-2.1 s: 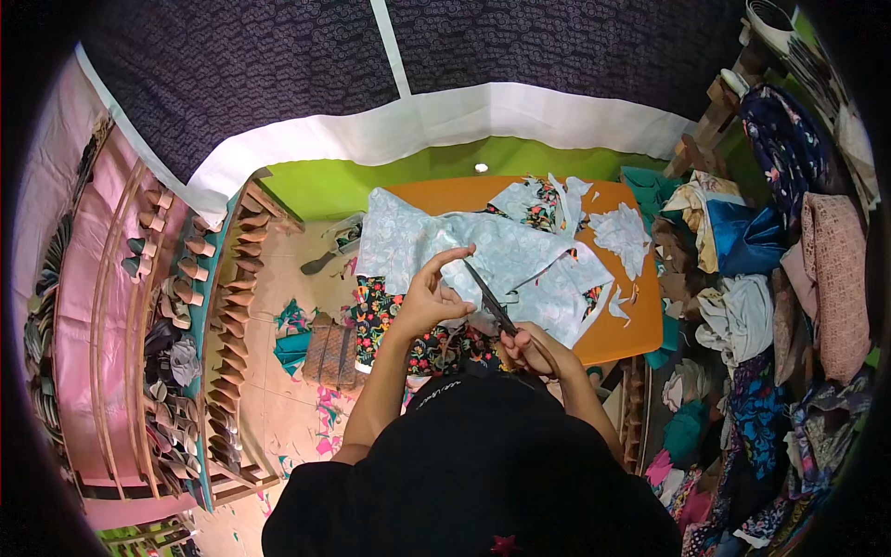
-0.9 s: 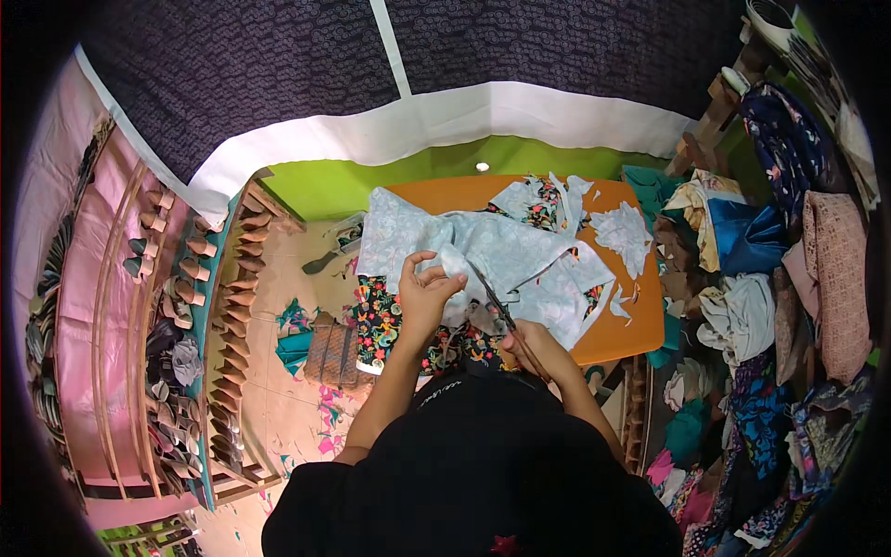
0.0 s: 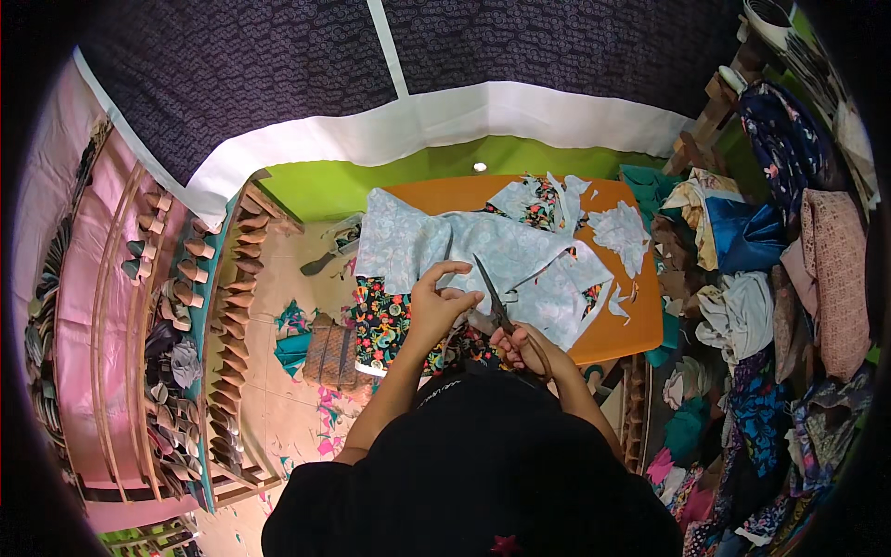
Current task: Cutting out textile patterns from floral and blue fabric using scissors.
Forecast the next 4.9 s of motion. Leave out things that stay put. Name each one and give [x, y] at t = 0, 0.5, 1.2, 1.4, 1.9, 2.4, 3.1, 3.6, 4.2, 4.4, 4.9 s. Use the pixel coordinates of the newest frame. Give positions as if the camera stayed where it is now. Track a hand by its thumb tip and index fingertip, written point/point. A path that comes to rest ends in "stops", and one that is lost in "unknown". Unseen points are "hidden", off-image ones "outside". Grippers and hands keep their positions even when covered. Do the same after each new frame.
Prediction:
left hand: [478, 296]/[467, 271] [478, 297]/[466, 263] [470, 299]/[462, 260] [472, 302]/[465, 263] [476, 305]/[463, 261] [477, 309]/[468, 263] [476, 308]/[465, 260] [476, 310]/[465, 260] [477, 313]/[464, 258] stops
right hand: [520, 330]/[497, 341] [524, 331]/[499, 345] [504, 335]/[514, 348] [504, 337]/[515, 349] [510, 341]/[512, 348] [508, 331]/[508, 349] [501, 340]/[512, 350] [505, 337]/[513, 350] [505, 336]/[510, 350] [503, 339]/[509, 351] [515, 330]/[509, 353]

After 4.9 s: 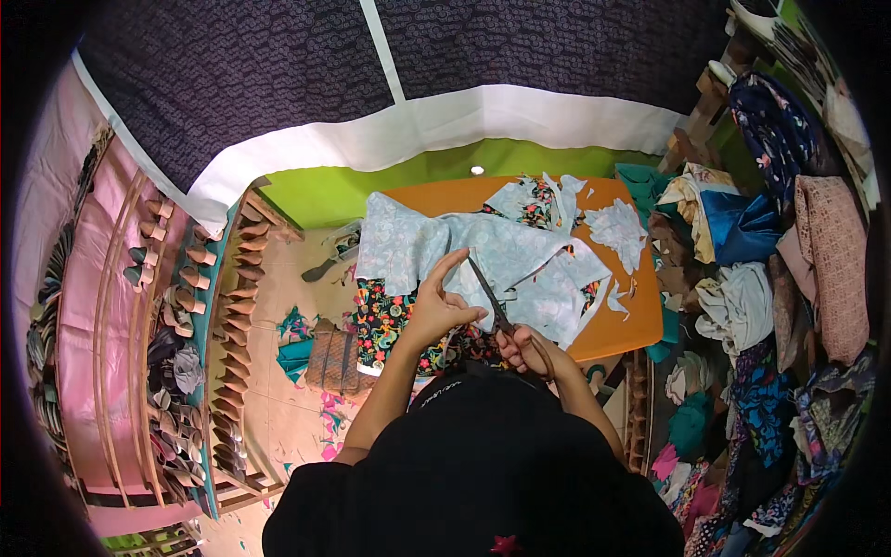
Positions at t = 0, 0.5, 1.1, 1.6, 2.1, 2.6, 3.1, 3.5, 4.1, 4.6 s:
left hand: [480, 314]/[466, 254] [481, 314]/[466, 253] [452, 271]/[465, 283] [457, 273]/[458, 276] [472, 285]/[466, 281] [483, 300]/[477, 294] [484, 289]/[477, 301] [486, 289]/[476, 304] [488, 287]/[479, 303] [476, 280]/[473, 285]
right hand: [513, 325]/[509, 349] [504, 335]/[508, 349] [497, 358]/[523, 348] [502, 352]/[517, 354] [496, 343]/[508, 345] [518, 326]/[502, 345] [515, 332]/[501, 347] [525, 343]/[503, 344] [499, 341]/[504, 343] [501, 341]/[514, 334]

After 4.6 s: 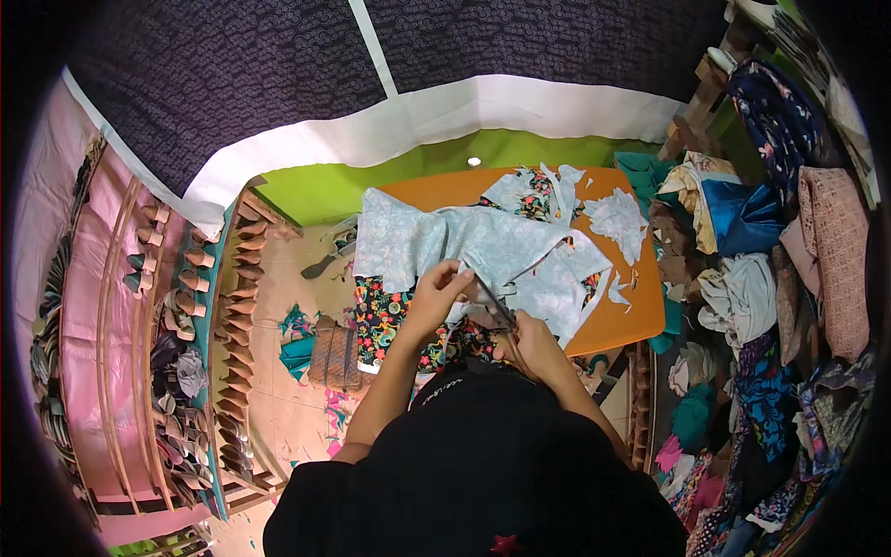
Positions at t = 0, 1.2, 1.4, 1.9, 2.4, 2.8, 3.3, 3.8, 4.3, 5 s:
right hand: [502, 337]/[515, 330] [517, 346]/[504, 340] [514, 343]/[503, 341] [521, 342]/[504, 339] [502, 336]/[506, 338] [499, 330]/[504, 338] [498, 331]/[506, 332] [498, 338]/[502, 334] [498, 335]/[505, 333] [496, 331]/[505, 334]

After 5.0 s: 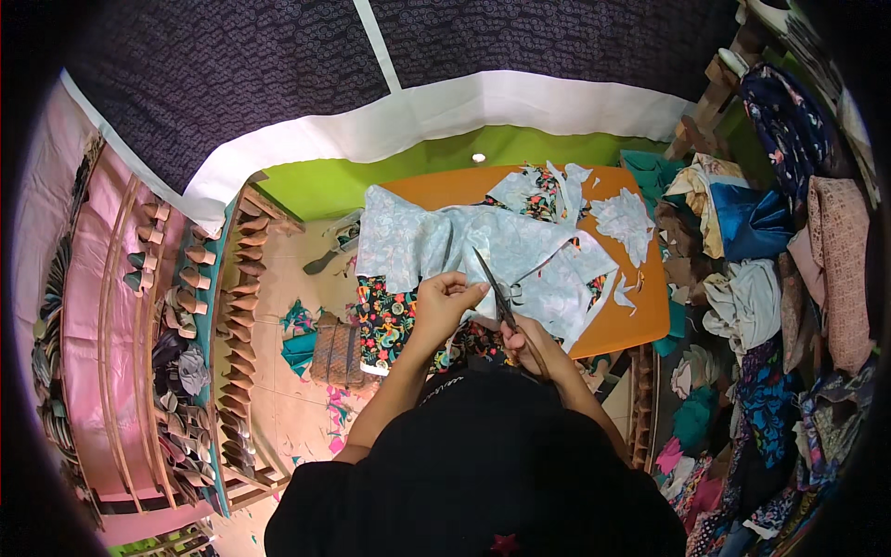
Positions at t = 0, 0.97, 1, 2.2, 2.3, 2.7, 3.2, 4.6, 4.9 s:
right hand: [500, 336]/[508, 338] [503, 345]/[506, 341] [502, 344]/[506, 342] [502, 340]/[509, 341] [505, 339]/[510, 342] [504, 337]/[508, 343] [502, 338]/[508, 340] [518, 341]/[513, 343] [513, 342]/[506, 341]

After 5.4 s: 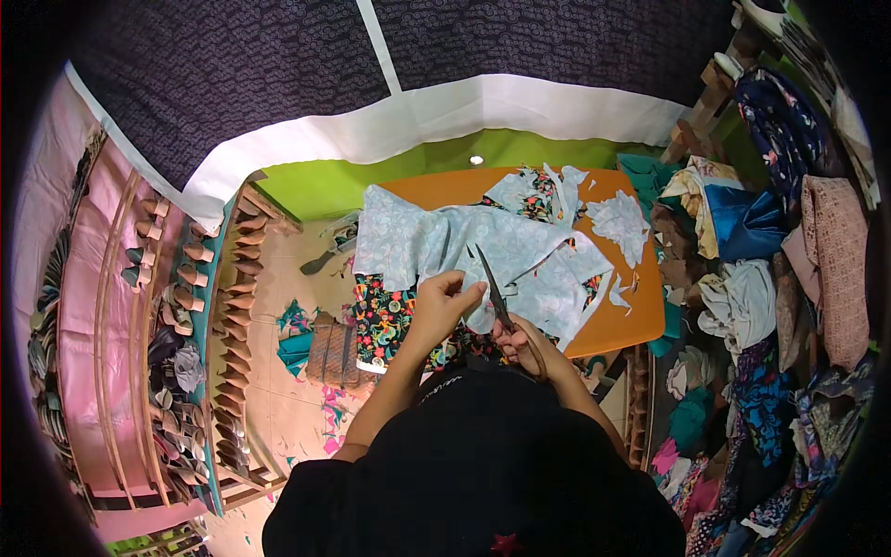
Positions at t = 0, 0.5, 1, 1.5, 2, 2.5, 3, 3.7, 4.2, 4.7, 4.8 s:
left hand: [482, 285]/[457, 302] [486, 285]/[460, 304] [482, 286]/[456, 303] [485, 291]/[464, 306] [486, 290]/[458, 306] [482, 285]/[476, 291] [486, 288]/[479, 292] [482, 284]/[477, 293] [477, 287]/[471, 294] stops
right hand: [521, 341]/[500, 334] [511, 336]/[500, 337] [516, 341]/[501, 333] [523, 344]/[500, 336] [508, 335]/[502, 340] [499, 342]/[504, 339] [518, 336]/[494, 335] [509, 341]/[505, 338] [501, 345]/[511, 343] [515, 341]/[515, 347] [508, 342]/[510, 348]

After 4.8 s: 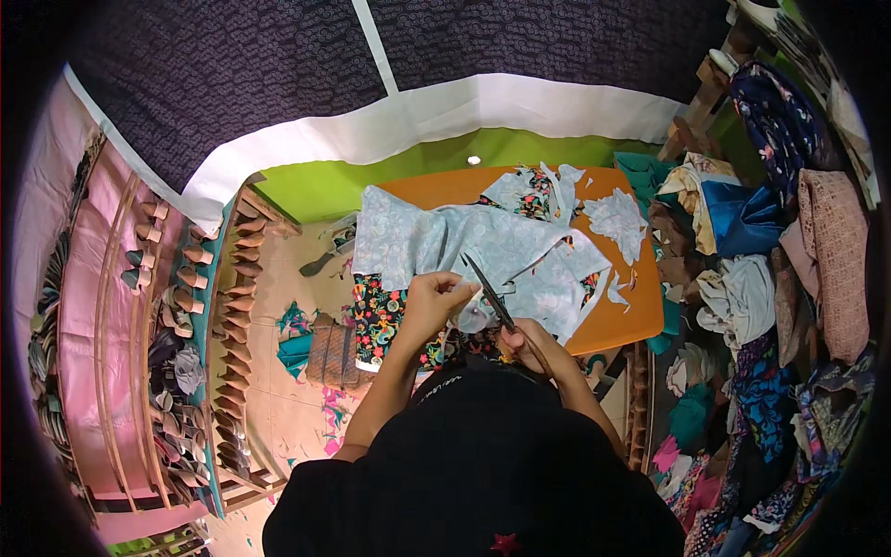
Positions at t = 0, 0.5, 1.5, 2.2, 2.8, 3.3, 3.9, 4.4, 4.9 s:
large black scissors: [501, 309] [501, 310] [502, 309] [501, 310] [500, 310] [516, 311] [528, 313] [544, 313] [554, 309]
small pale blue fabric piece: [473, 309] [473, 311] [474, 303] [475, 305] [475, 308] [482, 309] [502, 310] [521, 310] [526, 310]
left hand: [475, 286]/[468, 294] [476, 290]/[466, 302] [475, 279]/[475, 284] [476, 282]/[472, 289] [478, 288]/[473, 294] [485, 288]/[480, 293] [510, 291]/[504, 296] [530, 290]/[524, 296] [532, 288]/[527, 295]
right hand: [505, 339]/[508, 345] [511, 343]/[509, 342] [502, 336]/[507, 340] [502, 332]/[506, 341] [502, 339]/[505, 341] [515, 335]/[523, 347] [532, 333]/[531, 343] [549, 331]/[546, 341] [556, 330]/[556, 340]

